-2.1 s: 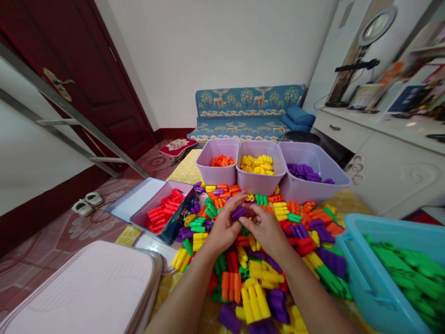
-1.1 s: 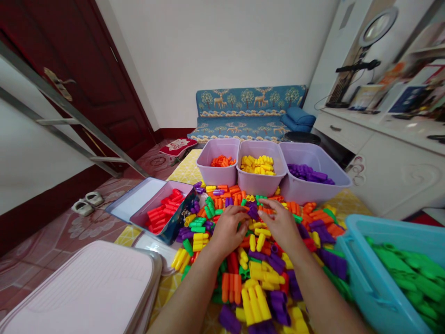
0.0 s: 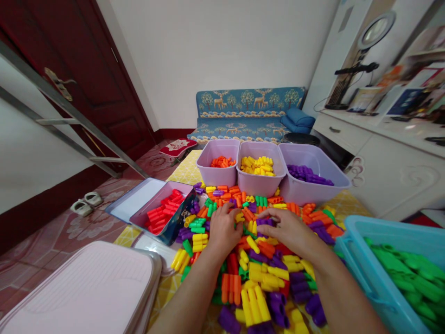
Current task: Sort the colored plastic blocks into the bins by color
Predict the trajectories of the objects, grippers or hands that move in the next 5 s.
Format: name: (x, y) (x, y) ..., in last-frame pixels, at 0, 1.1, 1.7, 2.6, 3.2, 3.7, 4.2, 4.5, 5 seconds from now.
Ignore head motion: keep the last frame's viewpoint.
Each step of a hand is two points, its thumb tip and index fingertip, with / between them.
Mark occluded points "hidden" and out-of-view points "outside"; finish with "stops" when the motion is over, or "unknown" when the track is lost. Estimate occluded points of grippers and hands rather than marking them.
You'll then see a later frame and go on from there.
green plastic block: hidden hidden hidden (252, 211) (372, 195) hidden hidden hidden hidden
green plastic block: hidden hidden (223, 211) (239, 208) (243, 210) (243, 211) (251, 216) stops
left hand: (240, 223)/(242, 210) (228, 206)/(224, 196) (227, 213)/(226, 203) (243, 213)/(238, 199) (246, 215)/(241, 199) (243, 210)/(242, 198) (242, 212)/(240, 208) (209, 219)/(207, 211) (227, 227)/(242, 219)
right hand: (259, 224)/(259, 217) (246, 225)/(243, 210) (246, 223)/(243, 212) (252, 215)/(250, 205) (359, 199)/(361, 198) (301, 195)/(294, 194) (249, 221)/(249, 213) stops

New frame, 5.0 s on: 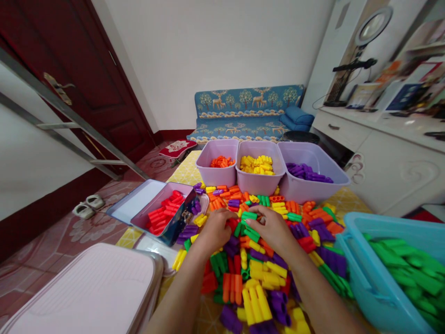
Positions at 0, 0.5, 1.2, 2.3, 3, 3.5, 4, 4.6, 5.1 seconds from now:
left hand: (227, 226)/(242, 218) (213, 212)/(214, 200) (220, 215)/(222, 211) (242, 219)/(244, 208) (241, 220)/(246, 216) (252, 236)/(249, 210) (252, 224)/(242, 202) (253, 224)/(242, 203) (254, 225)/(250, 210)
right hand: (248, 220)/(247, 212) (248, 219)/(248, 213) (248, 220)/(247, 214) (251, 219)/(249, 209) (386, 205)/(351, 184) (252, 216)/(252, 210) (261, 211)/(266, 205) (261, 209)/(264, 207) (252, 216)/(252, 211)

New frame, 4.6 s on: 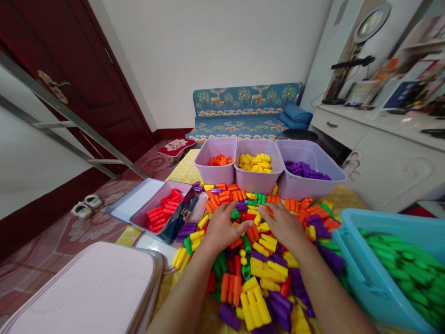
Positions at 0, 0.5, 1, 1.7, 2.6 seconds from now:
pile of mixed colored blocks: (255, 247) (255, 249) (255, 248) (254, 247) (258, 228)
left hand: (251, 221)/(240, 201) (253, 222)/(248, 207) (249, 216)/(248, 206) (213, 275)/(207, 245) (260, 247)/(263, 221)
right hand: (259, 206)/(262, 204) (250, 214)/(251, 208) (251, 213)/(251, 207) (295, 289)/(304, 253) (255, 242)/(260, 211)

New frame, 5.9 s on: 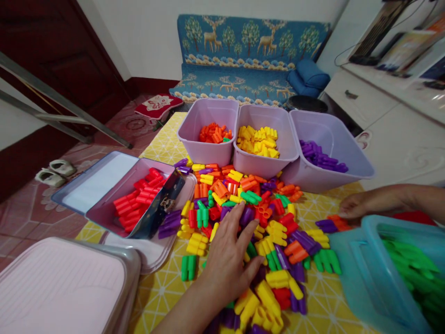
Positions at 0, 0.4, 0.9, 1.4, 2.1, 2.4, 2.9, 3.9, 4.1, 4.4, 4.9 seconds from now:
pile of mixed colored blocks: (247, 237) (246, 238) (244, 244) (247, 247) (241, 243) (244, 245) (245, 241) (241, 242) (243, 239) stops
left hand: (256, 256)/(258, 223) (256, 256)/(258, 221) (258, 256)/(255, 215) (240, 257)/(244, 228) (218, 246)/(209, 219) (245, 257)/(248, 227) (227, 181)/(215, 169) outside/(228, 293) outside/(249, 293) (241, 305)/(259, 266) (245, 230)/(247, 195)
right hand: (335, 209)/(339, 222) (316, 210)/(307, 213) (279, 244)/(265, 209) (298, 288)/(317, 257) (289, 247)/(297, 222) (276, 247)/(278, 216) (281, 202)/(285, 189) outside/(285, 302) (262, 323)/(266, 301) (253, 305)/(255, 275) (249, 225)/(253, 198)

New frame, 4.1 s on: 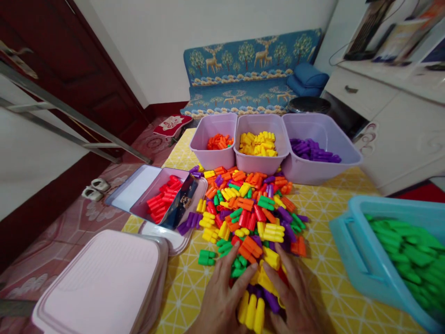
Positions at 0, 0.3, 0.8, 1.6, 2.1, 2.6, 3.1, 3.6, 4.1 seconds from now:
purple plastic block: hidden hidden hidden hidden (256, 207) (256, 207) (255, 207) (259, 205) (292, 175)
purple plastic block: hidden hidden hidden hidden (225, 214) (225, 214) (226, 205) (226, 197) (243, 203)
left hand: (249, 305)/(254, 265) (248, 276)/(259, 240) (249, 218)/(248, 188) (238, 195)/(246, 188) unknown
right hand: (268, 294)/(266, 268) (257, 273)/(255, 246) (252, 214)/(253, 190) (264, 197)/(263, 187) (263, 198)/(262, 190) (264, 198)/(264, 189) (257, 212)/(251, 198) (252, 206)/(253, 203) (292, 178)/(293, 168)

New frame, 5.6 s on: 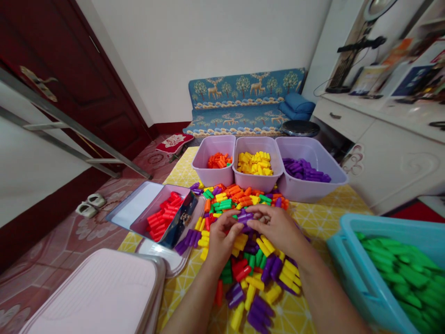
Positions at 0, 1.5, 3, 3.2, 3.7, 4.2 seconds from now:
yellow plastic block: hidden hidden (250, 218) (256, 216) (254, 154) (254, 154)
yellow plastic block: hidden hidden (232, 213) (232, 213) (237, 216) (251, 213)
left hand: (243, 223)/(240, 213) (243, 226)/(245, 214) (233, 216)/(229, 210) (233, 215)/(230, 210) (235, 218)/(234, 210) (226, 215)/(224, 203)
right hand: (249, 221)/(244, 212) (254, 224)/(237, 207) (251, 219)/(247, 214) (257, 216)/(253, 209) (244, 214)/(241, 205) (250, 213)/(249, 203)

